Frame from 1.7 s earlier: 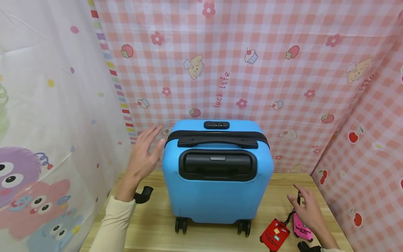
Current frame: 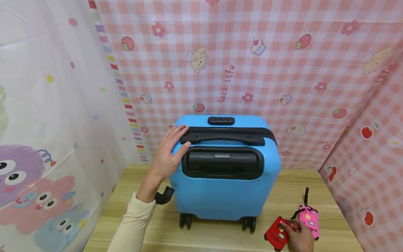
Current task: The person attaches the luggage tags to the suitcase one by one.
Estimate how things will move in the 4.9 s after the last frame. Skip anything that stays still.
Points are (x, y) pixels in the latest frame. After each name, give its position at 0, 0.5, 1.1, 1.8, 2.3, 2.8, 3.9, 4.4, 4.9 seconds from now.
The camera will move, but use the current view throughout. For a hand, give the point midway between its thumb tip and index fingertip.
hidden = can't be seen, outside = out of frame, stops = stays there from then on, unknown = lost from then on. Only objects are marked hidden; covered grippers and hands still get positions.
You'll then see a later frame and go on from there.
red luggage tag: (278, 233) (276, 232) (277, 231) (275, 231) (277, 231) (279, 231) (285, 212) (288, 202) (290, 196)
right hand: (281, 216) (279, 218) (278, 216) (272, 213) (274, 216) (273, 215) (283, 193) (289, 183) (291, 176)

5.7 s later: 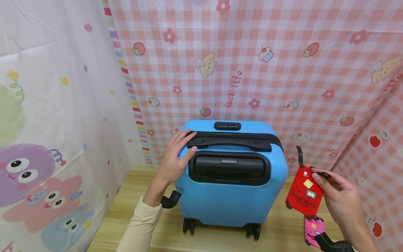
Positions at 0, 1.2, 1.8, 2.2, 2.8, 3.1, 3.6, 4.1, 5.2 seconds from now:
red luggage tag: (305, 192) (276, 180) (262, 185) (254, 191) (251, 193) (250, 194) (249, 195) (243, 190) (232, 179)
right hand: (307, 169) (273, 154) (257, 159) (248, 163) (243, 165) (242, 165) (241, 166) (236, 163) (227, 153)

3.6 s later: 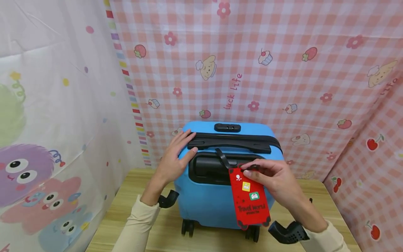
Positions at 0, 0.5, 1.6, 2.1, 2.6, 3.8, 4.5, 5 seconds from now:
red luggage tag: (249, 197) (242, 191) (231, 180) (231, 177) (229, 178) (221, 176) (216, 173) (213, 174)
right hand: (241, 167) (236, 164) (226, 154) (225, 152) (225, 153) (219, 150) stops

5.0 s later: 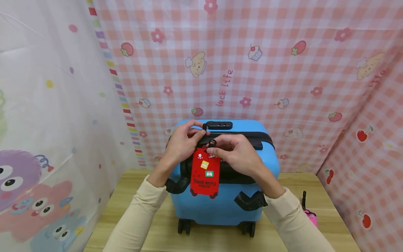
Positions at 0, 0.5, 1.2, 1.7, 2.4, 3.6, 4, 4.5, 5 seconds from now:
red luggage tag: (205, 172) (206, 170) (207, 170) (204, 170) (207, 169) (194, 170) stops
right hand: (207, 148) (209, 146) (210, 147) (209, 145) (209, 146) (205, 138) stops

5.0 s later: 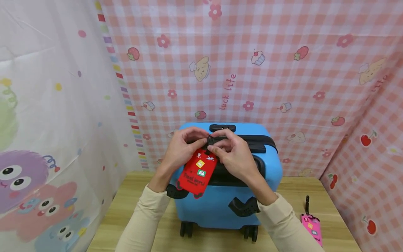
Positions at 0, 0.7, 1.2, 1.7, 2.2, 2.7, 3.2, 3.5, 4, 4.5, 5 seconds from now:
red luggage tag: (198, 172) (199, 173) (199, 173) (199, 173) (200, 171) (201, 169) (203, 170) (203, 169) (205, 169) stops
right hand: (208, 141) (207, 141) (208, 142) (210, 141) (210, 139) (210, 136) (208, 133) (208, 133) (208, 133) (210, 133) (212, 133)

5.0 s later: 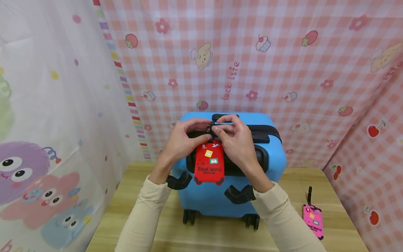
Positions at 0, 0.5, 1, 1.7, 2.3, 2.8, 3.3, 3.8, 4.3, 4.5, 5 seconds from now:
right hand: (214, 125) (213, 127) (213, 129) (211, 130) (210, 132) (210, 133) stops

